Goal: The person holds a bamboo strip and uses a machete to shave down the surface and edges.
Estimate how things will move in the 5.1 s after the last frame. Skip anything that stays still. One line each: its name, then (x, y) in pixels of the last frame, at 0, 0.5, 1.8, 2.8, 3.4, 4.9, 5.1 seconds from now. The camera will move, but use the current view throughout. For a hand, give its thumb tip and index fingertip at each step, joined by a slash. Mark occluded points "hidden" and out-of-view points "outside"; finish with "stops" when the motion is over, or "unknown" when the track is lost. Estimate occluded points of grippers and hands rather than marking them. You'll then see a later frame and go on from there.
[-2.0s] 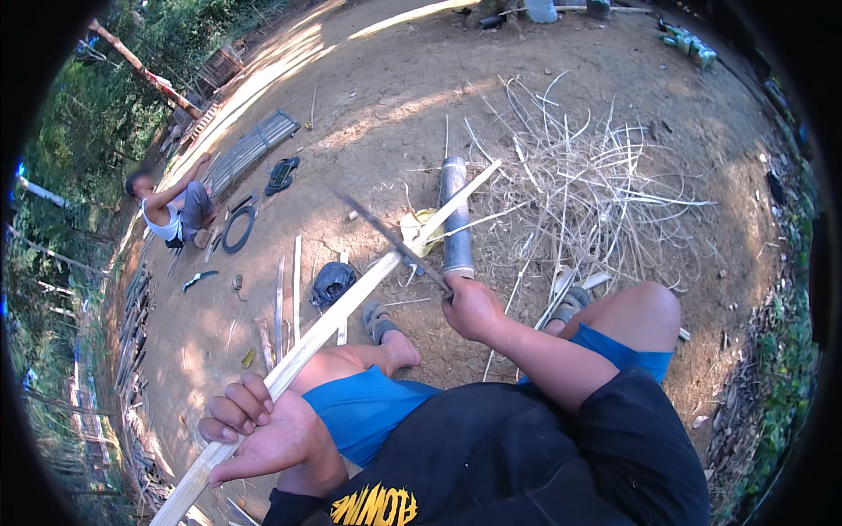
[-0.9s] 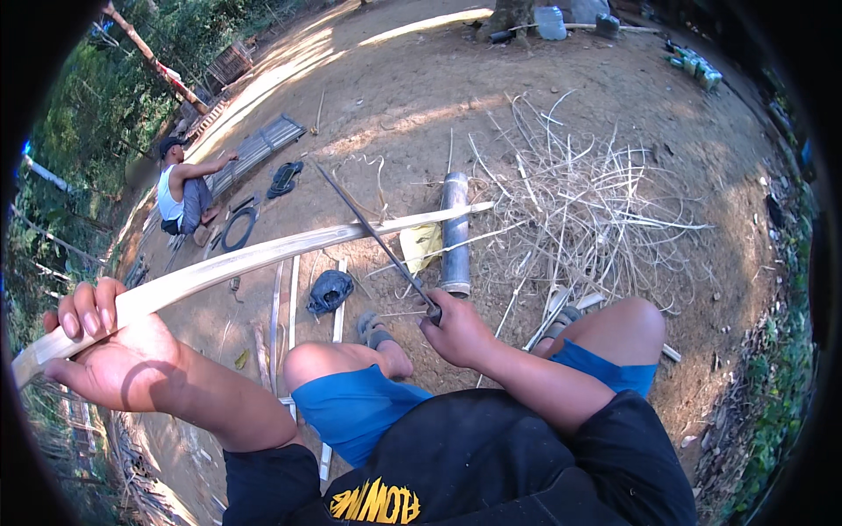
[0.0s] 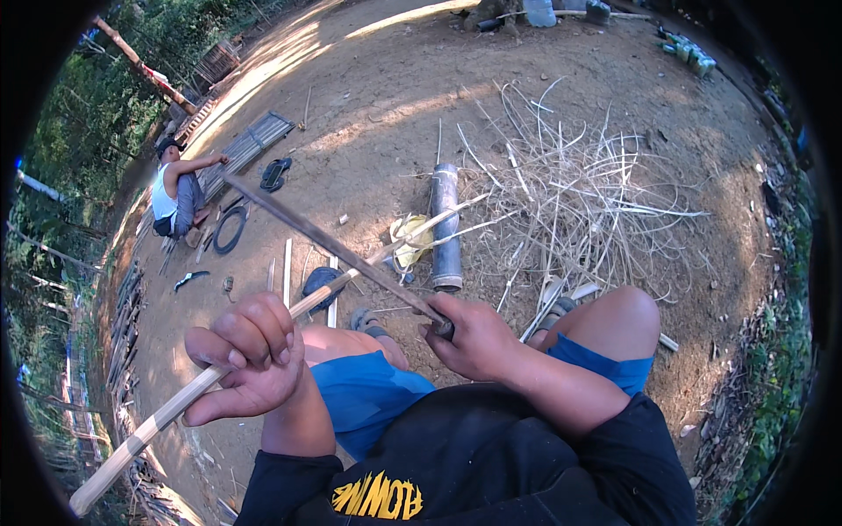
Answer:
long pale bamboo strip: (309, 302) (319, 317) (333, 321) (329, 323) (323, 319) (347, 253) (348, 248)
machete: (353, 259) (371, 263) (423, 243) (420, 249) (454, 223) (411, 234) (447, 213)
left hand: (192, 429)/(235, 363) (208, 450)/(251, 388) (218, 455)/(257, 398) (220, 454)/(255, 401) (212, 447)/(251, 397) (155, 374)/(190, 347) (135, 360)/(178, 329)
right hand: (428, 333)/(426, 308) (438, 327)/(435, 306) (470, 294)/(467, 283) (467, 290)/(463, 276) (465, 284)/(466, 275) (448, 269)/(447, 263) (469, 253)/(468, 247)

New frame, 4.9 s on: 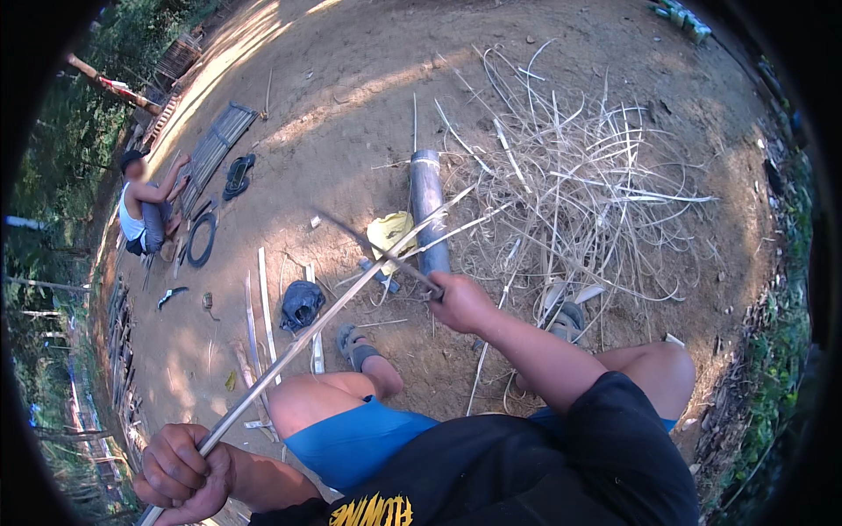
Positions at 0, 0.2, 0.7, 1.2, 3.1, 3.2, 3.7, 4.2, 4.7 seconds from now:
long pale bamboo strip: (309, 335) (312, 313) (317, 282) (325, 253) (282, 462) (284, 461) (290, 422) (308, 381) (314, 303)
machete: (391, 259) (432, 224) (398, 225) (484, 216) (368, 322) (391, 302) (401, 275) (418, 267) (411, 238)
left hand: outside/(175, 497) (137, 519)/(156, 477) (88, 466)/(110, 432) (59, 369)/(84, 380) outside/(239, 511) outside/(240, 510) outside/(226, 507) outside/(210, 507) (132, 510)/(153, 470)
right hand: (438, 299)/(436, 289) (461, 272)/(459, 262) (455, 262)/(452, 256) (495, 243)/(495, 238) (433, 365)/(432, 353) (445, 354)/(445, 342) (450, 335)/(449, 326) (447, 320)/(449, 308) (447, 287)/(446, 277)

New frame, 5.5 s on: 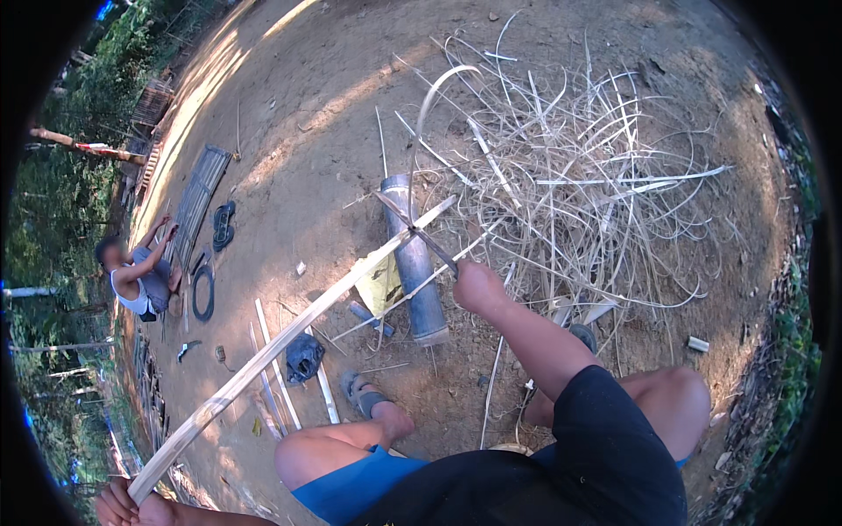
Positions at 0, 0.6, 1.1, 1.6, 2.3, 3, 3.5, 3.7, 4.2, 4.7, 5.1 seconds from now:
long pale bamboo strip: (283, 339) (284, 323) (281, 319) (279, 316) (264, 332) (202, 499) outside outside outside outside (291, 498)
machete: (422, 235) (399, 251) (390, 250) (462, 227) (479, 238) (428, 267) (306, 424) (344, 389) (315, 422) (374, 349) (377, 332)
right hand: (465, 274)/(460, 267) (448, 298)/(444, 288) (436, 289)/(434, 276) (472, 263)/(477, 258) (470, 268)/(470, 270) (455, 347)/(463, 328) (385, 469)/(385, 450) (407, 443)/(407, 421) (409, 452)/(406, 438) (436, 404)/(436, 390) (430, 393)/(432, 378)

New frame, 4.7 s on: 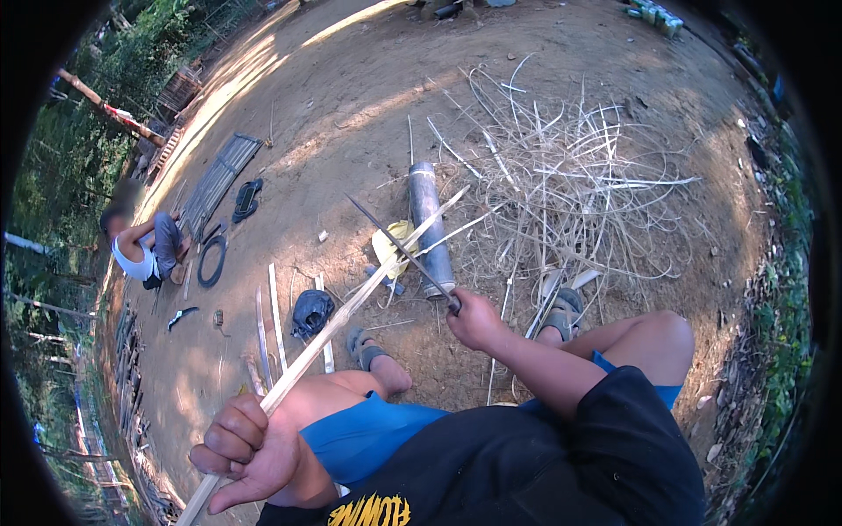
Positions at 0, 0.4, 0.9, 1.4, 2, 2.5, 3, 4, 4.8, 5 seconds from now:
long pale bamboo strip: (320, 342) (335, 311) (340, 268) (327, 255) (325, 246) (322, 245) (315, 244) (268, 275) (273, 339) (288, 328)
machete: (407, 254) (410, 244) (390, 243) (437, 211) (450, 204) (441, 211) (473, 206) (409, 251) (372, 279) (408, 252)
left hand: (212, 509)/(232, 460) (204, 510)/(217, 457) (138, 468)/(169, 418) (85, 415)/(126, 374) (86, 335)/(107, 333) (77, 310)/(100, 317) (68, 290)/(88, 291) (108, 388)/(138, 347) (159, 462)/(185, 412) (161, 463)/(188, 414)
right hand: (452, 310)/(453, 299) (447, 303)/(449, 292) (442, 281)/(442, 270) (462, 257)/(463, 248) (468, 247)/(469, 241) (477, 244)/(473, 237) (487, 232)/(486, 227) (417, 286)/(423, 277) (420, 322)/(421, 308) (446, 308)/(444, 294)

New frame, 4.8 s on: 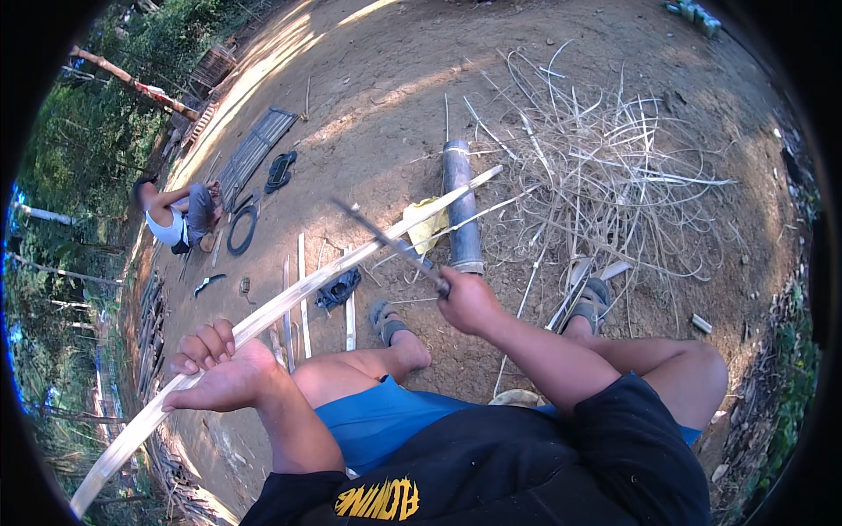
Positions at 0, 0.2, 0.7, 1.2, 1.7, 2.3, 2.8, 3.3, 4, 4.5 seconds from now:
long pale bamboo strip: (289, 297) (307, 288) (342, 256) (344, 246) (346, 241) (347, 247) (347, 248) (346, 246) (335, 241) (281, 262)
machete: (399, 250) (438, 225) (437, 225) (428, 220) (467, 196) (457, 184) (454, 193) (512, 184) (516, 192) (410, 209)
left hand: (161, 411)/(194, 363) (162, 412)/(196, 366) (146, 393)/(183, 357) (137, 381)/(172, 343) (120, 353)/(150, 325) (111, 332)/(139, 311) (103, 324)/(132, 304) (96, 318)/(125, 299) (100, 315)/(128, 291) (136, 352)/(158, 306)
right hand: (444, 296)/(447, 283) (472, 286)/(471, 271) (476, 267)/(474, 256) (470, 256)/(468, 243) (504, 230)/(502, 224) (492, 219)/(489, 216) (498, 220)/(496, 217) (525, 215)/(525, 213) (520, 222)/(522, 223) (444, 260)/(449, 250)

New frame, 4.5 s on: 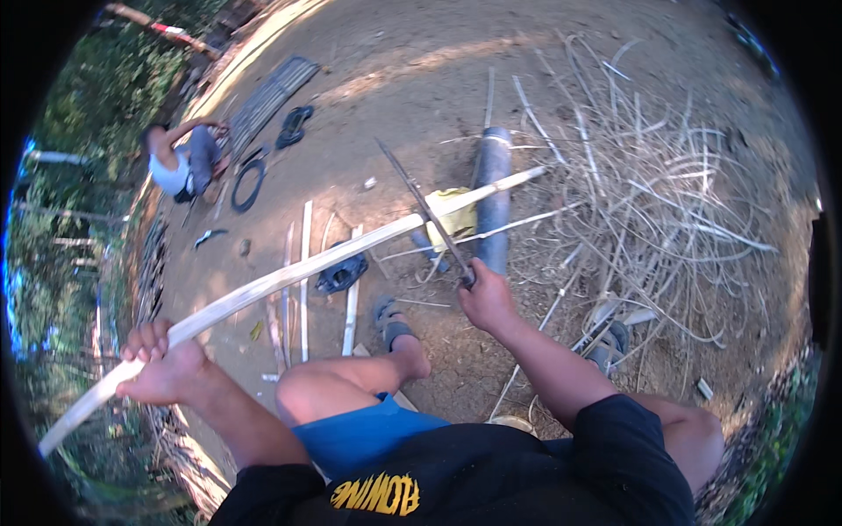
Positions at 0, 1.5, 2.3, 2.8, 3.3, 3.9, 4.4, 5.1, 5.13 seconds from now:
long pale bamboo strip: (270, 283) (254, 514) (242, 519) outside (281, 488) (289, 477) (287, 460) (280, 317) (282, 312)
machete: (432, 217) (409, 315) (421, 268) (414, 258) (491, 291) (469, 330) (488, 305) (495, 245) (486, 242)
left hand: (118, 392)/(131, 355) outside/(222, 525) outside/(241, 494) outside/(258, 510) outside/(249, 491) outside/(250, 491) (224, 523)/(238, 482) (90, 439)/(112, 409) (88, 437)/(110, 407)
right hand: (463, 286)/(471, 274) (437, 418)/(455, 399) (452, 384)/(461, 370) (451, 394)/(462, 375) (479, 386)/(491, 361) (474, 361)/(464, 374) (489, 345)/(483, 352) (506, 306)/(516, 298) (501, 303)/(511, 295)

